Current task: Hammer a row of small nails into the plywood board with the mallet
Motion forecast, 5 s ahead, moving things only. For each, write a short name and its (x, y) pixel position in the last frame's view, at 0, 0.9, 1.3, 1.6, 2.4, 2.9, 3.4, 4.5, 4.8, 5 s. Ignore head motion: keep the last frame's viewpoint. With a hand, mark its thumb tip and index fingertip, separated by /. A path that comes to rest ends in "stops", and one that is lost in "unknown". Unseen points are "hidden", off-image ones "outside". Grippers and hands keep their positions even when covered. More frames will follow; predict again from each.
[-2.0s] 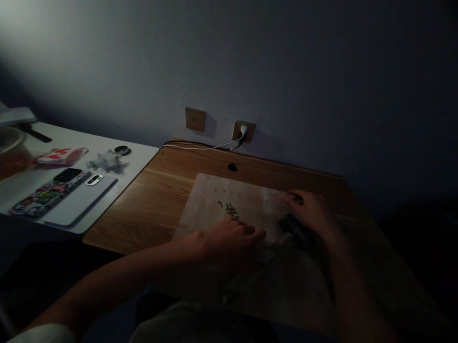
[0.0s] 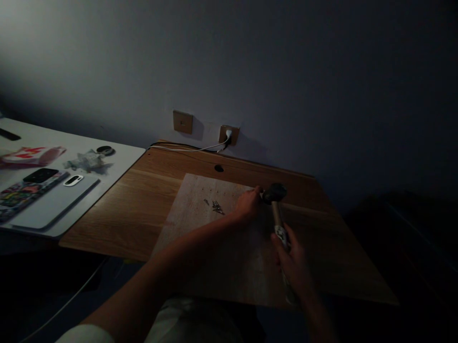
mallet with black head and white grip: (281, 232) (278, 232) (279, 232) (280, 233) (279, 231) (279, 231) (287, 240) stops
left hand: (259, 201)/(262, 195) (260, 202)/(262, 195) (259, 201)/(262, 194) (259, 201)/(262, 194) (259, 201)/(262, 194) (259, 201)/(263, 195) (251, 209)/(255, 201) (248, 194)/(253, 195) (247, 196)/(252, 198) (247, 197)/(250, 199)
right hand: (272, 231)/(274, 224) (270, 231)/(274, 225) (272, 231)/(278, 225) (271, 232)/(276, 225) (271, 231)/(277, 224) (271, 231)/(275, 224) (277, 237)/(281, 231) (278, 241)/(280, 234) stops

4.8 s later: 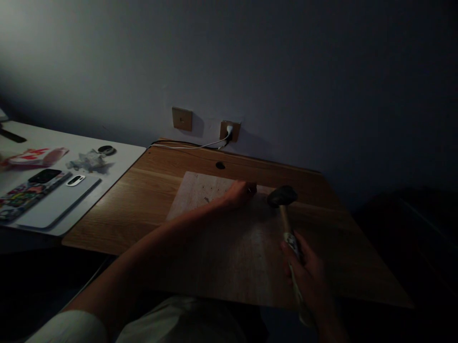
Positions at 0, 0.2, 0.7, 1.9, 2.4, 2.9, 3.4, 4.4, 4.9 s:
mallet with black head and white grip: (290, 239) (289, 239) (280, 231) (276, 227) (273, 226) (272, 226) (276, 229) (273, 227) (265, 224)
small metal nail: hidden hidden hidden hidden hidden hidden (231, 197) (246, 190) (244, 187)
left hand: (249, 194)/(254, 196) (249, 195)/(253, 197) (249, 196)/(258, 187) (249, 196)/(257, 187) (250, 195)/(257, 188) (218, 210)/(222, 205) (227, 204)/(233, 205) (241, 194)/(245, 196) (241, 194)/(248, 184)
right hand: (281, 240)/(283, 232) (280, 241)/(282, 232) (271, 230)/(274, 222) (267, 226)/(270, 218) (265, 227)/(267, 218) (264, 227)/(267, 219) (267, 229)/(270, 221) (265, 229)/(267, 220) (258, 227)/(261, 215)

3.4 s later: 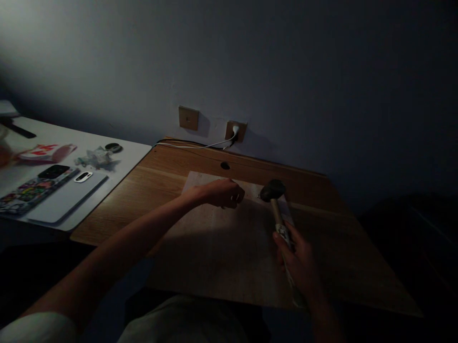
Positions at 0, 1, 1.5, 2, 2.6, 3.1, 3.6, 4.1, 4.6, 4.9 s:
mallet with black head and white grip: (281, 231) (278, 229) (270, 226) (269, 225) (270, 228) (270, 228) (270, 228) (265, 226) (260, 223) (260, 223)
small metal nail: (236, 197) (250, 190) (249, 187) hidden hidden hidden hidden hidden hidden hidden
small metal nail: hidden hidden hidden hidden (236, 197) (240, 185) stops
left hand: (231, 204)/(238, 205) (245, 194)/(250, 196) (245, 195)/(253, 185) (224, 204)/(228, 204) (230, 205)/(234, 207) (233, 188)/(241, 189) (234, 191)/(237, 195) (234, 191)/(244, 185) stops
right hand: (273, 230)/(274, 222) (271, 230)/(272, 222) (263, 228)/(266, 216) (261, 226)/(264, 216) (262, 229)/(265, 219) (262, 229)/(265, 218) (262, 229)/(265, 219) (257, 227)/(259, 217) (252, 224)/(255, 214) (252, 224)/(256, 214)

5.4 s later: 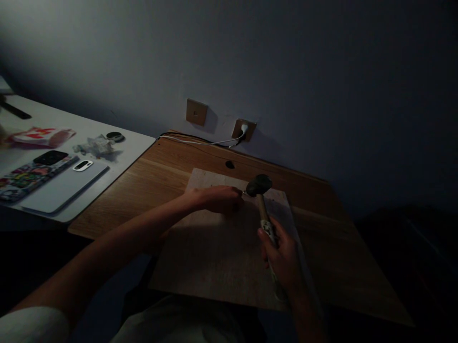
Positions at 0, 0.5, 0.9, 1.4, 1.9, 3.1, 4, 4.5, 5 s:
mallet with black head and white grip: (266, 227) (293, 231) (270, 235) (263, 228) (254, 223) (260, 223) (251, 219) (245, 220) (251, 220)
small metal nail: (238, 199) (234, 180) (235, 183) (237, 184) (233, 182) hidden hidden hidden hidden
left hand: (230, 210)/(234, 213) (227, 186)/(235, 187) (229, 189)/(236, 189) (232, 191)/(237, 192) (231, 191)/(239, 180) (223, 187)/(232, 185) (225, 188)/(232, 180) (224, 189)/(231, 181) (212, 199)/(214, 194)
right hand: (258, 227)/(260, 218) (283, 227)/(280, 221) (260, 227)/(257, 221) (253, 222)/(252, 219) (245, 218)/(246, 220) (251, 217)/(249, 212) (240, 214)/(242, 217) stops

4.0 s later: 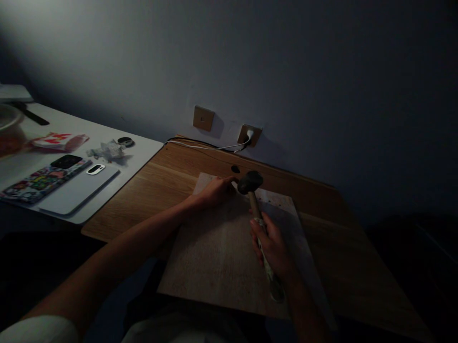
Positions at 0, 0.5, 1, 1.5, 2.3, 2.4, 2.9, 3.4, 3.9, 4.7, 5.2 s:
mallet with black head and white grip: (260, 224) (254, 224) (260, 225) (260, 226) (254, 223) (252, 221) (248, 221) (266, 226) (260, 226) (240, 217) (239, 219)
small metal nail: hidden hidden (223, 192) (227, 184) (230, 185) (228, 184) (225, 181) (231, 191) stops
small metal nail: hidden hidden hidden hidden hidden hidden hidden (231, 209) (217, 184) stops
left hand: (231, 192)/(239, 184) (230, 193)/(237, 185) (219, 203)/(221, 198) (223, 191)/(228, 190) (225, 190)/(230, 190) (224, 190)/(231, 187) (223, 191)/(229, 180) (230, 215)/(232, 220) (215, 186)/(219, 186) (215, 190)/(224, 179) (215, 189)/(223, 176)
right hand: (249, 218)/(250, 222) (244, 218)/(247, 224) (248, 219)/(249, 222) (248, 220)/(250, 226) (243, 218)/(244, 222) (241, 216)/(242, 220) (237, 217)/(239, 219) (254, 218)/(255, 222) (248, 220)/(248, 223) (228, 212)/(230, 217) (226, 213)/(228, 215)

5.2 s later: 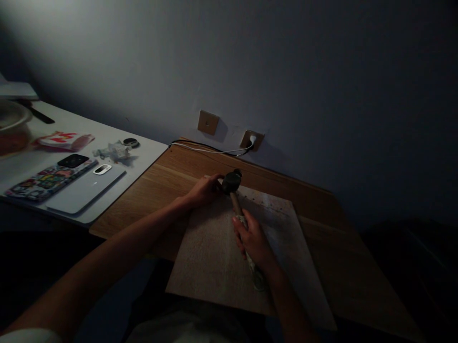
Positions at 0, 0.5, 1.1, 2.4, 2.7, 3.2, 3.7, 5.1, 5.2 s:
mallet with black head and white grip: (242, 221) (278, 249) (272, 259) (259, 253) (292, 261) (354, 281) stops
square plywood board: (245, 241) (245, 241) (245, 241) (245, 241) (274, 250) (332, 267) (347, 268) stops
small metal nail: (281, 209) (281, 209) (281, 209) (281, 209) (310, 216) (368, 236) (383, 238) stops
small metal nail: (271, 206) (271, 206) (271, 206) (271, 206) (298, 213) (356, 232) (370, 234) stops
small metal nail: (262, 203) (262, 203) (262, 203) (262, 203) (289, 210) (345, 228) (360, 230) stops
small metal nail: (253, 200) (253, 200) (253, 200) (253, 200) (279, 207) (335, 225) (350, 228) stops
small metal nail: (245, 198) (245, 198) (245, 198) (245, 198) (271, 204) (325, 222) (338, 224) stops
small metal nail: (241, 195) (241, 195) (241, 195) (241, 195) (268, 202) (320, 221) (329, 222) stops
small metal nail: (236, 194) (236, 194) (236, 194) (236, 194) (262, 200) (312, 218) (321, 219) stops
small metal nail: (220, 184) (223, 187) (227, 190) (227, 190) (253, 198) (304, 216) (314, 217) stops
left hand: (219, 192)/(226, 179) (219, 192)/(226, 182) (218, 191)/(224, 181) (194, 234)/(197, 219) (227, 251)/(232, 234) (288, 274)/(295, 255) (279, 263)/(285, 260) (287, 282)/(293, 260) (280, 279)/(286, 257)
right hand: (231, 215)/(232, 217) (271, 244)/(264, 241) (274, 264)/(271, 252) (309, 284)/(309, 269) (334, 289)/(331, 276) (390, 311)/(383, 300) (431, 341)/(420, 336) (421, 334)/(411, 335) (426, 335)/(410, 332)

